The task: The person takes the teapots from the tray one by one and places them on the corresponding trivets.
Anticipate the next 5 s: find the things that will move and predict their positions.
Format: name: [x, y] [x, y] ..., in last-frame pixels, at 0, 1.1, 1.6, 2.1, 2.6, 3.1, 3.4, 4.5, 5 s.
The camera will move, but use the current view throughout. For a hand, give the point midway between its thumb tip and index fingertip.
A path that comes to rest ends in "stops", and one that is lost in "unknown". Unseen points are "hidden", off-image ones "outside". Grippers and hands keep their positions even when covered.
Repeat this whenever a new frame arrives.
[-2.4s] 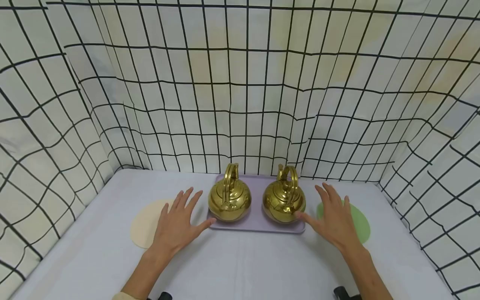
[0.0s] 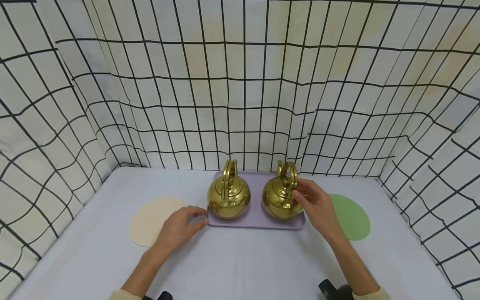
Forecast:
gold metal teapot: [283, 197] [283, 197] [286, 196] [290, 194] [296, 193] [303, 194] [308, 194] [329, 197] [337, 199]
right hand: [283, 186] [283, 185] [285, 184] [289, 182] [298, 182] [306, 182] [310, 183] [331, 186] [341, 189]

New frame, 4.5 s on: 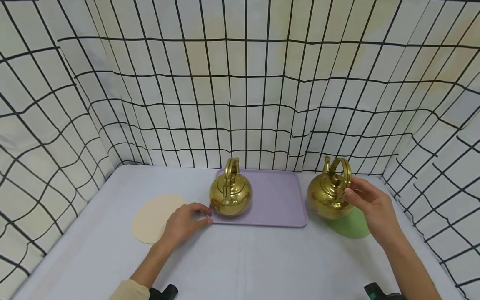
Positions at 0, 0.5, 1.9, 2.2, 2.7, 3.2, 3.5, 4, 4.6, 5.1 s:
gold metal teapot: [331, 195] [340, 197] [348, 204] [349, 206] stops
right hand: [334, 185] [343, 187] [354, 195] [355, 196] [358, 197] [359, 198] [359, 195] [366, 188] [350, 187] [331, 190]

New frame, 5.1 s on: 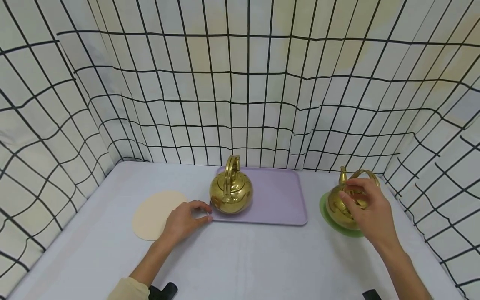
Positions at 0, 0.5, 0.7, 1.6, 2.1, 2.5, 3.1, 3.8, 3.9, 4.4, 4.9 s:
left hand: [202, 215] [202, 215] [202, 215] [202, 215] [202, 215] [202, 215] [203, 215] [203, 214] [202, 214] [196, 207] [190, 192]
right hand: [332, 189] [315, 192] [309, 194] [293, 200] [287, 205] [284, 210] [280, 214] [278, 218] stops

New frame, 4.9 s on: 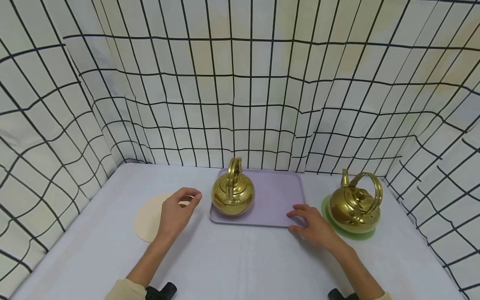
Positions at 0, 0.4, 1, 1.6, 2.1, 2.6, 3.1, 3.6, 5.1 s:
left hand: [192, 194] [195, 188] [200, 184] [207, 186] [211, 187] [215, 188] [218, 190] [217, 188] [220, 181]

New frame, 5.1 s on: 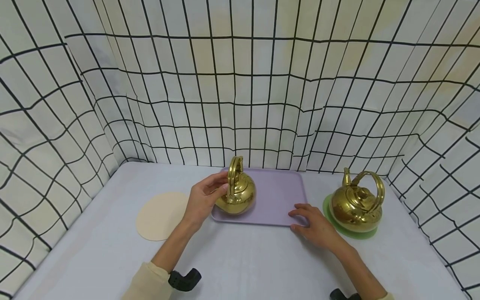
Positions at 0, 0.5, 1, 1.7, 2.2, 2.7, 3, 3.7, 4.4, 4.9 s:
gold metal teapot: [235, 193] [235, 193] [233, 193] [225, 187] [219, 188] [211, 189] [204, 188] [194, 190] [187, 194] [181, 196]
left hand: [221, 180] [223, 180] [221, 179] [212, 174] [205, 174] [195, 173] [186, 172] [173, 174] [165, 178] [157, 179]

